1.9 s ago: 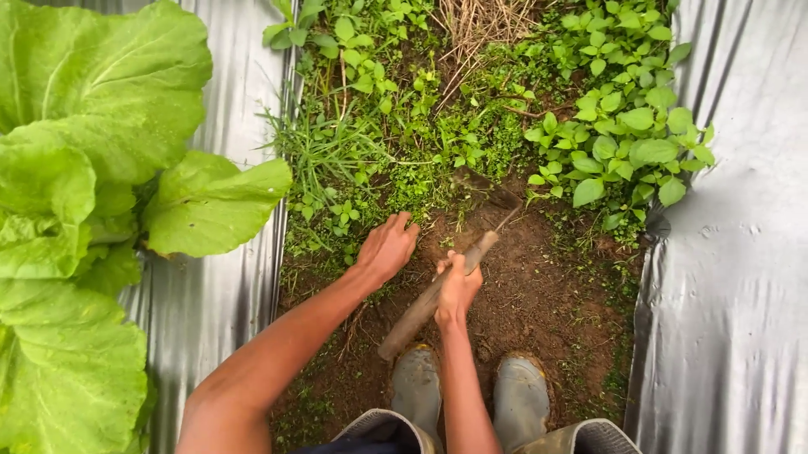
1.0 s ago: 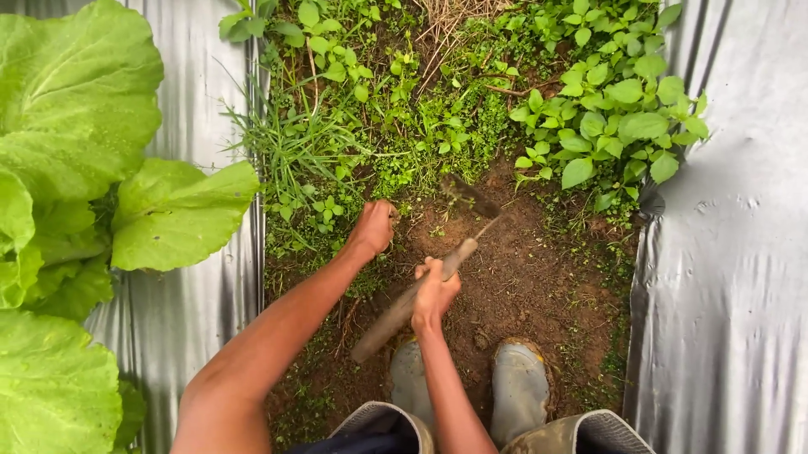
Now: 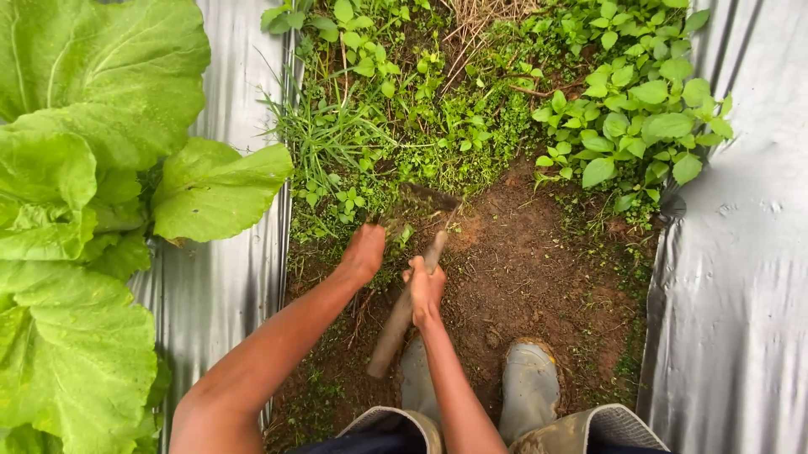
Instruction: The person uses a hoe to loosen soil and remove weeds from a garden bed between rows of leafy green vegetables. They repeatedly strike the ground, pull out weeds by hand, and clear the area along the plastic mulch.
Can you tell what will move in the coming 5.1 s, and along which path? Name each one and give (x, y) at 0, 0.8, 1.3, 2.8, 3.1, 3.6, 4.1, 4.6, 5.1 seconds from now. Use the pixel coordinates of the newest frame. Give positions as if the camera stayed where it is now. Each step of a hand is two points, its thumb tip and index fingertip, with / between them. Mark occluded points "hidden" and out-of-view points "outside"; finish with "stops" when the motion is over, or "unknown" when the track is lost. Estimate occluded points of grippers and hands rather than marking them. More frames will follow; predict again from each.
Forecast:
small hoe with wooden handle: (422, 271) (453, 261) (468, 256) (459, 272) (466, 275) (515, 257) (485, 263) (482, 252) (478, 251)
left hand: (371, 258)/(377, 257) (372, 293)/(380, 257) (385, 281)/(359, 239) (406, 236)/(402, 226) (404, 239)/(389, 222) (379, 238)/(384, 232) (424, 227)/(419, 223) (424, 216)/(424, 216) (450, 193)/(455, 195)
right hand: (413, 260)/(408, 265) (439, 248)/(437, 257) (453, 246)/(455, 255) (451, 304)/(458, 306) (452, 303)/(466, 306) (497, 246)/(495, 251) (472, 248)/(468, 255) (475, 231)/(472, 239) (474, 229)/(470, 238)

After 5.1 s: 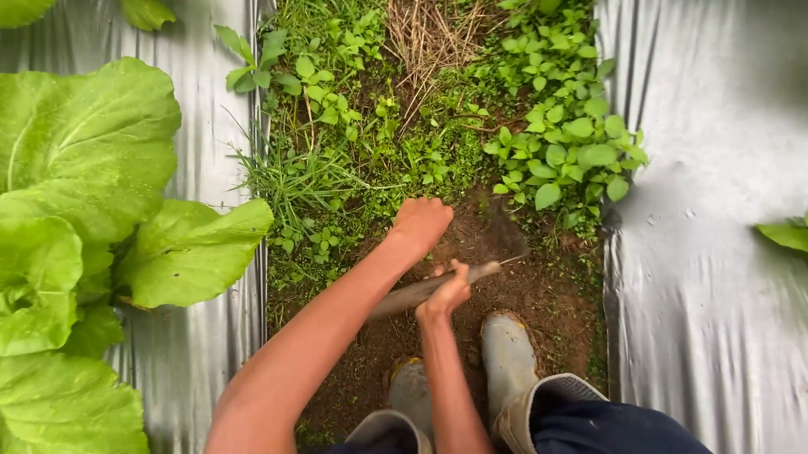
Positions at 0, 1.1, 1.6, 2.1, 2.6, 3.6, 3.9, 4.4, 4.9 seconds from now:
small hoe with wooden handle: (460, 279) (454, 267) (443, 260) (437, 266) (440, 261) (414, 281) (432, 272) (409, 284) (398, 274)
left hand: (426, 226)/(430, 228) (424, 231)/(425, 215) (399, 227)/(393, 215) (423, 221)/(404, 191) (402, 221)/(405, 220) (373, 262)/(374, 260) (371, 267)/(376, 261) (367, 235)/(367, 212) (373, 239)/(375, 232)
right hand: (453, 259)/(450, 267) (448, 248)/(444, 256) (436, 241)/(433, 250) (427, 259)/(423, 259) (426, 248)/(427, 258) (403, 265)/(403, 270) (426, 253)/(426, 258) (403, 267)/(402, 271) (386, 258)/(386, 267)

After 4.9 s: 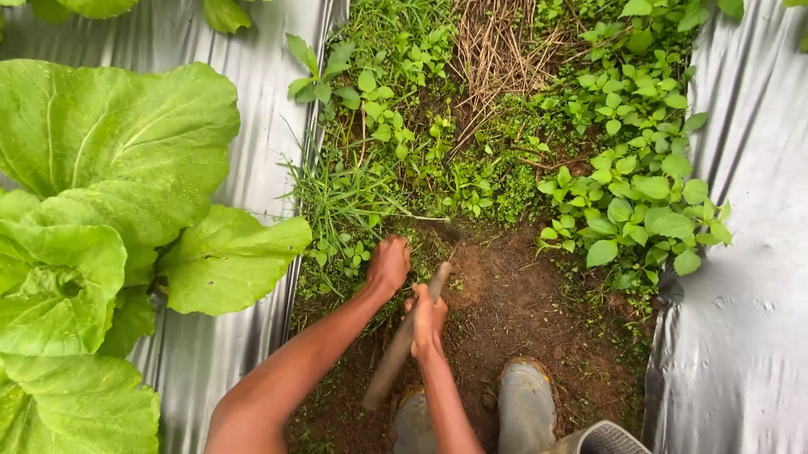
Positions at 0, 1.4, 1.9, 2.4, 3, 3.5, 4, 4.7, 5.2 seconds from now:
small hoe with wooden handle: (423, 303) (499, 306) (487, 309) (489, 321) (432, 311) (437, 316) (440, 313) (459, 317) (468, 316)
left hand: (404, 257)/(407, 250) (440, 278)/(450, 256) (435, 273)/(434, 275) (438, 284)/(434, 288) (379, 308)/(379, 287) (378, 278)/(379, 260) (373, 284)/(380, 285) (380, 291)/(402, 270) (389, 271)/(399, 272)
right hand: (414, 284)/(412, 293) (487, 291)/(487, 298) (477, 294)/(478, 301) (487, 299)/(486, 306) (428, 288)/(423, 300) (424, 294)/(422, 313) (429, 292)/(426, 309) (454, 293)/(451, 310) (465, 292)/(460, 308)

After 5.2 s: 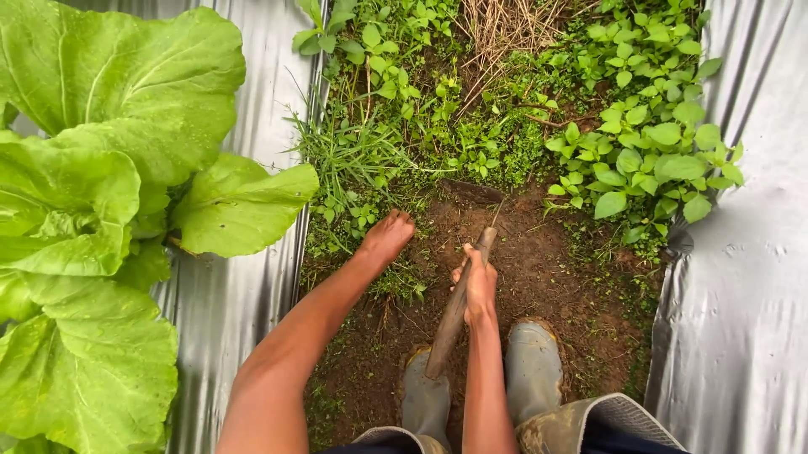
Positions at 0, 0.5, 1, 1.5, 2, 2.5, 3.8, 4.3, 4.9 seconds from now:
small hoe with wooden handle: (472, 271) (479, 269) (479, 266) (476, 264) (432, 275) (433, 272) (454, 268) stops
left hand: (394, 232)/(403, 233) (401, 274)/(411, 250) (416, 300)/(400, 259) (427, 282)/(426, 235) (359, 237)/(354, 234) (354, 241)/(356, 243) (393, 256)/(398, 260) (356, 251)/(363, 236) (353, 252)/(359, 248)
right hand: (468, 247)/(464, 264) (475, 246)/(471, 263) (471, 245)/(468, 260) (472, 241)/(467, 258) (422, 256)/(419, 273) (422, 254)/(420, 269) (446, 248)/(445, 263) stops

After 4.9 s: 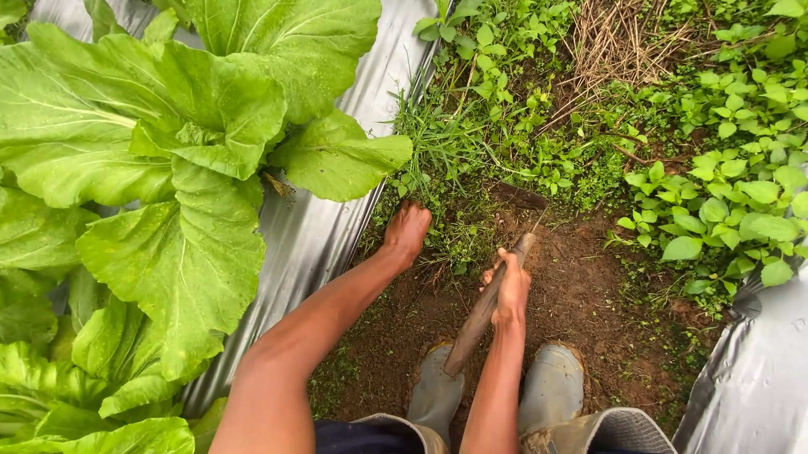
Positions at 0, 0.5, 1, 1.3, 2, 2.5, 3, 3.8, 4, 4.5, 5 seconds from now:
small hoe with wooden handle: (506, 270) (507, 271) (497, 270) (493, 267) (504, 267) (509, 269) (513, 267) (530, 260) (514, 237) (477, 226) (493, 210)
tuft of long-bladed grass: (439, 137) (439, 137) (439, 137) (439, 137) (439, 137) (439, 137) (439, 137) (439, 137) (435, 127) (423, 136) (430, 135)
left hand: (410, 233)/(416, 231) (451, 261)/(457, 249) (437, 268)/(459, 261) (393, 227)/(397, 219) (386, 223)/(393, 228) (396, 208)/(396, 219) (419, 251)/(421, 249) (428, 208)/(452, 186) (405, 179)/(423, 146) (402, 187)/(401, 185) (410, 183)/(418, 180)
right hand: (503, 251)/(498, 265) (504, 251)/(499, 265) (489, 247)/(484, 262) (486, 248)/(483, 263) (501, 249)/(495, 265) (505, 249)/(499, 265) (512, 246)/(505, 261) (531, 235)/(523, 253) (513, 204)/(503, 220) (482, 196)/(470, 212) (498, 179)/(486, 192)

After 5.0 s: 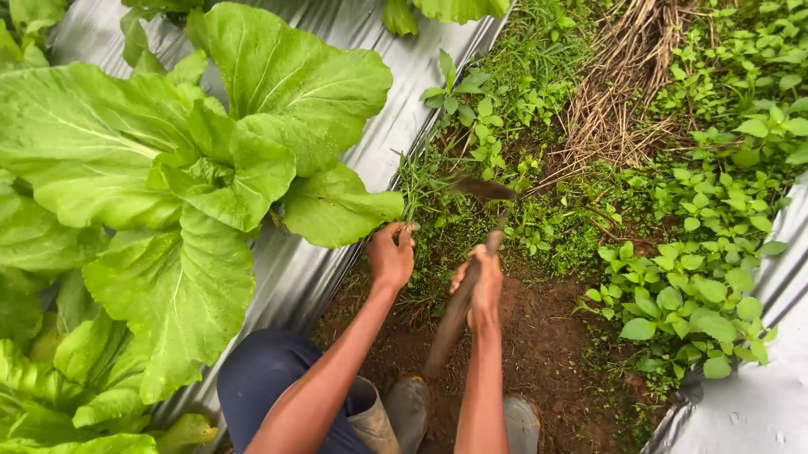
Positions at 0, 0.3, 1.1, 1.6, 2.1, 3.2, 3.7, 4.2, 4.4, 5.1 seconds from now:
small hoe with wooden handle: (473, 271) (472, 279) (462, 284) (462, 280) (463, 285) (449, 295) (449, 289) (467, 289) (447, 291) (441, 296)
tuft of long-bladed grass: (427, 187) (427, 189) (422, 193) (419, 191) (419, 191) (424, 192) (416, 204) (418, 205) (419, 199) (423, 209)
left hand: (402, 232)/(410, 229) (402, 232)/(410, 230) (403, 236)/(414, 242) (383, 234)/(391, 237) (379, 229)/(387, 232) (430, 244)/(412, 229) (399, 225)/(393, 225) (396, 229)/(406, 237) stops
right hand: (482, 244)/(470, 253) (476, 247)/(468, 259) (456, 258)/(455, 268) (454, 257)/(453, 270) (453, 263)/(453, 272) (438, 278)/(439, 285) (437, 272)/(434, 276) (461, 265)/(459, 271) (436, 274)/(435, 278) (430, 279)/(431, 283)

